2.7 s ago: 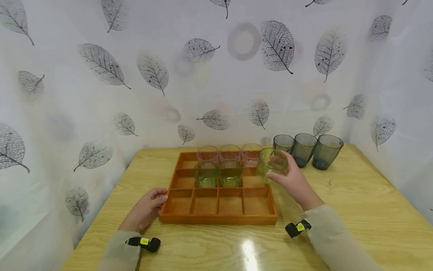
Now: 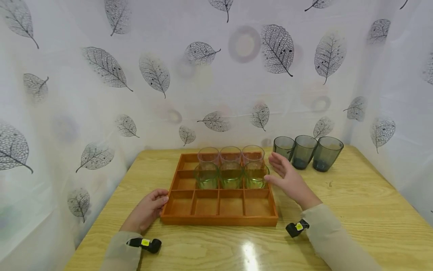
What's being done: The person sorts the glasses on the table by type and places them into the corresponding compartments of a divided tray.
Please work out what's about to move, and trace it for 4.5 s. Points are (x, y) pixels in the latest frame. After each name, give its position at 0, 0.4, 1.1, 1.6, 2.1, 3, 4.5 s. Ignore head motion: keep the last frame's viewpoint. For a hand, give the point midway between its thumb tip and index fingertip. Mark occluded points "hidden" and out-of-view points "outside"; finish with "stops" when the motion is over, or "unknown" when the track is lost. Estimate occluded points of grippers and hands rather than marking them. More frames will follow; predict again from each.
right hand: (269, 164) (286, 154) (334, 134) (340, 141) (328, 148) (329, 150) (324, 143)

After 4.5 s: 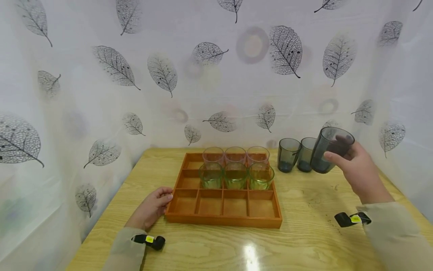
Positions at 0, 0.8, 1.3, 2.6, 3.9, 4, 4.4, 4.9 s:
dark gray glass: (331, 150) (283, 154) (251, 160) (212, 184) (209, 195) stops
right hand: (331, 145) (283, 148) (249, 156) (211, 182) (208, 194) (208, 193) (207, 193) (209, 190)

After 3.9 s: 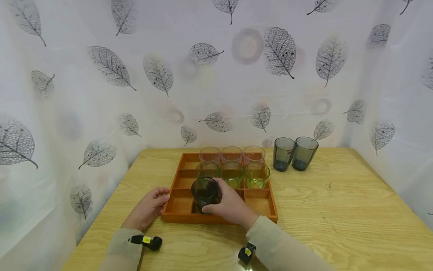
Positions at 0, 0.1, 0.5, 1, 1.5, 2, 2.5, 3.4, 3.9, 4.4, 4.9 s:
right hand: (204, 193) (205, 193) (203, 192) (206, 190) (218, 175) (243, 154) (274, 138) (314, 135) (309, 145) (308, 147) (309, 149)

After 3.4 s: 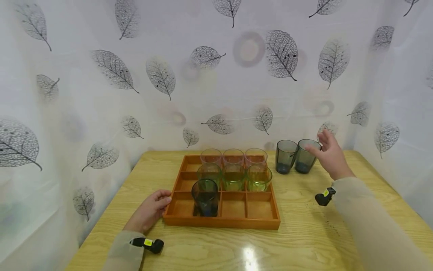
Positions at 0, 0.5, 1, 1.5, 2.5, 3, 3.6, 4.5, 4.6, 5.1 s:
dark gray glass: (306, 156) (306, 156) (306, 155) (307, 158) (308, 162) (300, 162) (276, 167) (245, 184) (242, 187) (236, 197)
right hand: (316, 137) (312, 148) (311, 150) (311, 152) (313, 154) (304, 154) (277, 161) (245, 179) (243, 182) (236, 192)

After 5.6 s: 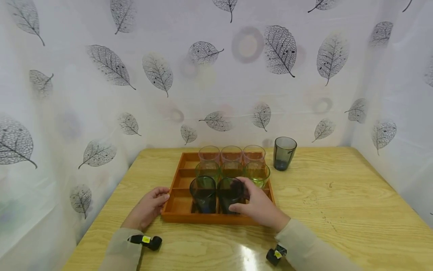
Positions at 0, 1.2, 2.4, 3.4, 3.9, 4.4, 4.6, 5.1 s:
right hand: (231, 193) (239, 182) (285, 147) (292, 143) (287, 145) (285, 148) (285, 148) (288, 152)

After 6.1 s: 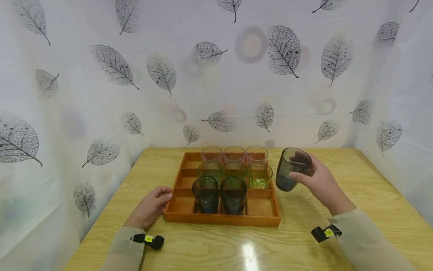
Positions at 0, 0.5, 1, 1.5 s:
dark gray glass: (292, 169) (282, 179) (268, 193) (264, 196)
right hand: (292, 163) (283, 174) (268, 188) (263, 192)

